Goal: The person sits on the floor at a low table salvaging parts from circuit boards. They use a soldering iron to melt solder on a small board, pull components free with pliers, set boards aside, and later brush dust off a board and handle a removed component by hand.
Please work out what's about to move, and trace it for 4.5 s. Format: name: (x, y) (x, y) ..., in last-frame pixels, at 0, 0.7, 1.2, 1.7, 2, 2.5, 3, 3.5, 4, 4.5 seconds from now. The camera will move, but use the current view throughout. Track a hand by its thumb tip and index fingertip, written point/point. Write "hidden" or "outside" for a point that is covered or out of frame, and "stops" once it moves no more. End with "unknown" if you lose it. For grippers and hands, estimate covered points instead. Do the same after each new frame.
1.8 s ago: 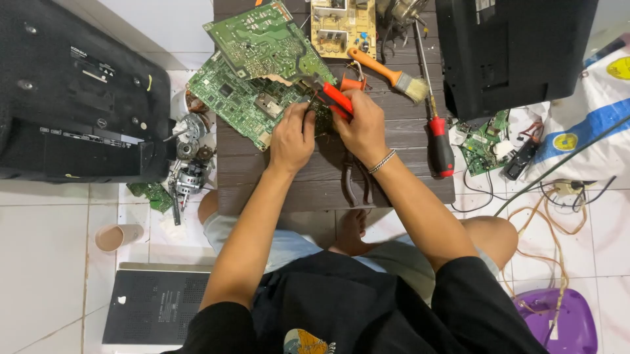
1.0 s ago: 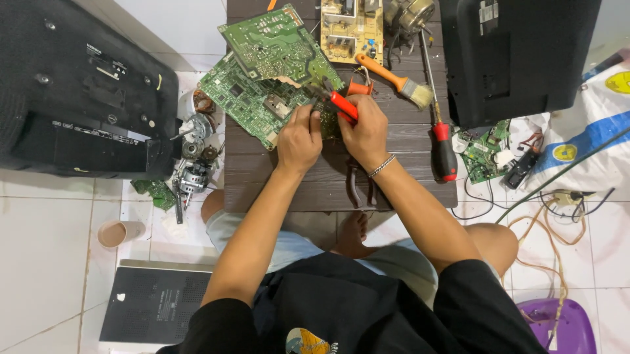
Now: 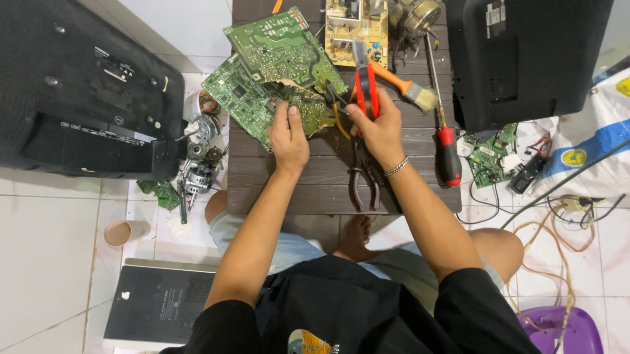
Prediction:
red utility knife: (366, 87) (432, 63) (396, 67) (417, 67) (401, 68) (366, 87) (366, 85) (374, 80) (422, 71) (451, 68)
small broken green and brown circuit board: (311, 111) (293, 99) (295, 99) (300, 104) (306, 100) (326, 95) (325, 99) (306, 94) (289, 84) (282, 97)
left hand: (293, 109)/(295, 105) (282, 109)/(274, 102) (286, 111)/(274, 102) (291, 113)/(278, 98) (298, 112)/(294, 100) (329, 115)/(339, 107) (313, 102)/(314, 93) (288, 97)/(286, 86) (287, 86)/(275, 77) (282, 96)/(266, 95)
right hand: (349, 106)/(358, 95) (418, 78)/(442, 54) (395, 89)/(401, 69) (414, 87)/(427, 65) (399, 91)/(406, 70) (350, 110)/(360, 86) (350, 104)/(359, 85) (371, 88)/(368, 80) (444, 72)/(420, 69) (474, 64)/(445, 64)

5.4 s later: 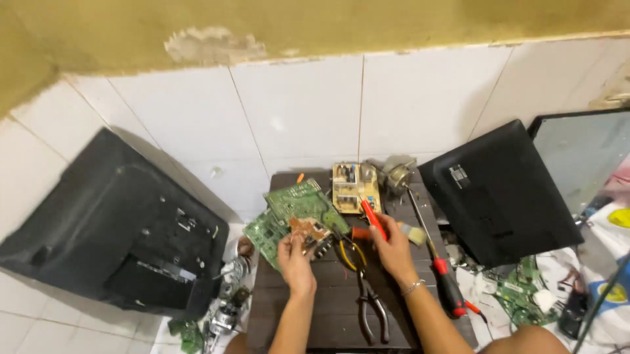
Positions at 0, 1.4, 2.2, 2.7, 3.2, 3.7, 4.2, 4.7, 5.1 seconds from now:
red utility knife: (374, 220) (370, 230) (359, 237) (361, 238) (378, 221) (377, 234) stops
small broken green and brown circuit board: (310, 233) (318, 229) (319, 229) (315, 225) (319, 227) (347, 239) (349, 238) (353, 240) (353, 248)
left hand: (296, 238)/(297, 235) (333, 229)/(311, 234) (323, 234)/(312, 229) (314, 237)/(309, 231) (320, 236)/(311, 234) (345, 243)/(341, 241) (346, 242)/(343, 240) (342, 243)/(327, 240) (356, 254)/(347, 238)
right hand: (373, 231)/(375, 216) (372, 240)/(371, 224) (362, 248)/(359, 234) (362, 248)/(359, 235) (378, 234)/(381, 215) (354, 249)/(357, 245) (351, 248)/(353, 250) (356, 247)/(354, 245) (351, 251)/(354, 253)

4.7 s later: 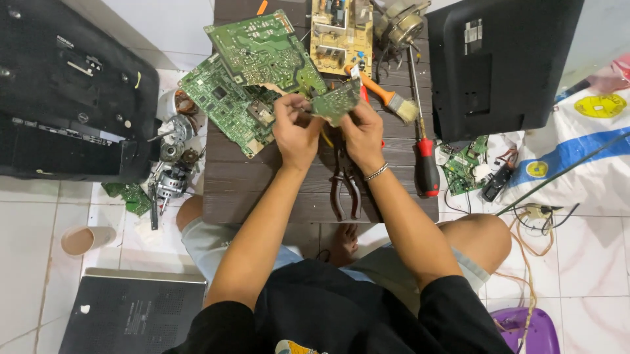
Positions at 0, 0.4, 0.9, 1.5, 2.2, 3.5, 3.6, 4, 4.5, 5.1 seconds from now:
small broken green and brown circuit board: (336, 102) (331, 112) (335, 108) (336, 113) (334, 114) (304, 118) (312, 127) (312, 129) (319, 137) (322, 144)
orange soldering iron: hidden hidden hidden hidden hidden (419, 162) (431, 168) (438, 160) (481, 158) (378, 179)
left hand: (322, 106)/(302, 99) (335, 119)/(325, 98) (327, 117)/(324, 108) (320, 125)/(331, 103) (317, 122)/(332, 108) (299, 125)/(299, 125) (302, 131)/(299, 131) (295, 138)/(294, 143) (305, 146)/(304, 141) (307, 148)/(300, 154)
right hand: (337, 111)/(335, 109) (329, 116)/(331, 119) (338, 115)/(337, 111) (360, 103)/(354, 102) (356, 104)/(351, 104) (433, 153)/(421, 156) (436, 146)/(423, 149) (460, 154)/(448, 155) (491, 173)/(493, 159) (380, 190)/(376, 176)

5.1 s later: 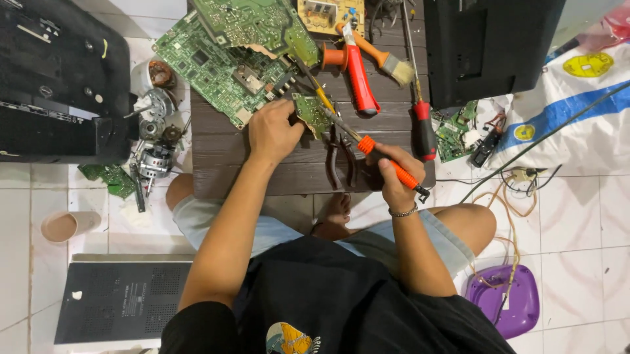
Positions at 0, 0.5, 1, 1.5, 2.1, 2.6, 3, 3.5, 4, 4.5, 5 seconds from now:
orange soldering iron: (375, 150) (371, 152) (368, 153) (365, 149) (367, 148) (368, 140) (369, 137) (370, 135) stops
right hand: (377, 162)/(373, 148) (374, 162)/(369, 151) (371, 158)/(365, 151) (370, 155)/(364, 147) (372, 154)/(366, 145) (375, 146)/(370, 139) (374, 140)/(370, 133) (377, 138)/(372, 130) (380, 133)/(374, 125) stops

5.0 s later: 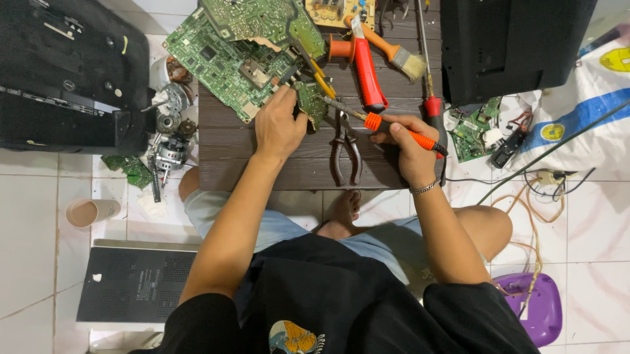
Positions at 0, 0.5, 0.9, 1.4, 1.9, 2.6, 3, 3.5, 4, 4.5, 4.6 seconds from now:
orange soldering iron: (382, 126) (380, 127) (379, 129) (378, 131) (377, 131) (376, 130) (374, 129) (370, 136) (361, 137) (364, 131) (366, 132)
left hand: (299, 110)/(298, 110) (297, 113)/(300, 115) (295, 116)/(295, 120) (303, 115)/(297, 120) (296, 116)/(294, 119) (294, 113)/(293, 117) (294, 110)/(293, 110) (296, 110)/(294, 116) (294, 111)/(293, 120) (288, 118)/(289, 121) (288, 117)/(291, 120)
right hand: (393, 125)/(386, 117) (393, 126)/(386, 117) (390, 129)/(384, 121) (388, 132)/(381, 124) (388, 131)/(381, 123) (386, 130)/(379, 122) (384, 130)/(379, 121) (380, 136)/(374, 128) (369, 137)/(364, 130) (374, 131)/(368, 123) (376, 131)/(370, 122)

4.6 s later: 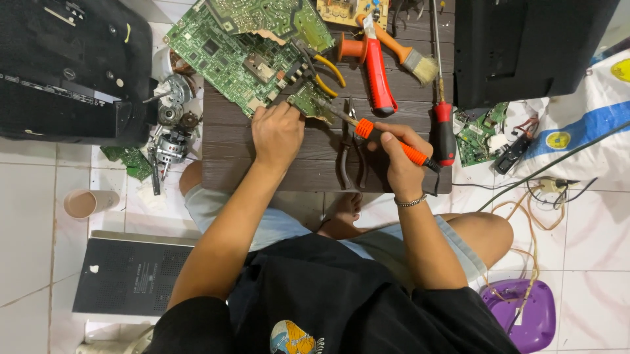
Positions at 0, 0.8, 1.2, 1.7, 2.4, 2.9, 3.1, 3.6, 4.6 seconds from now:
right hand: (383, 134)/(378, 124) (387, 142)/(380, 130) (384, 143)/(378, 131) (383, 144)/(377, 133) (378, 139)/(373, 130) (377, 137)/(374, 128) (376, 140)/(372, 130) (378, 140)/(374, 131) (373, 143)/(370, 135)

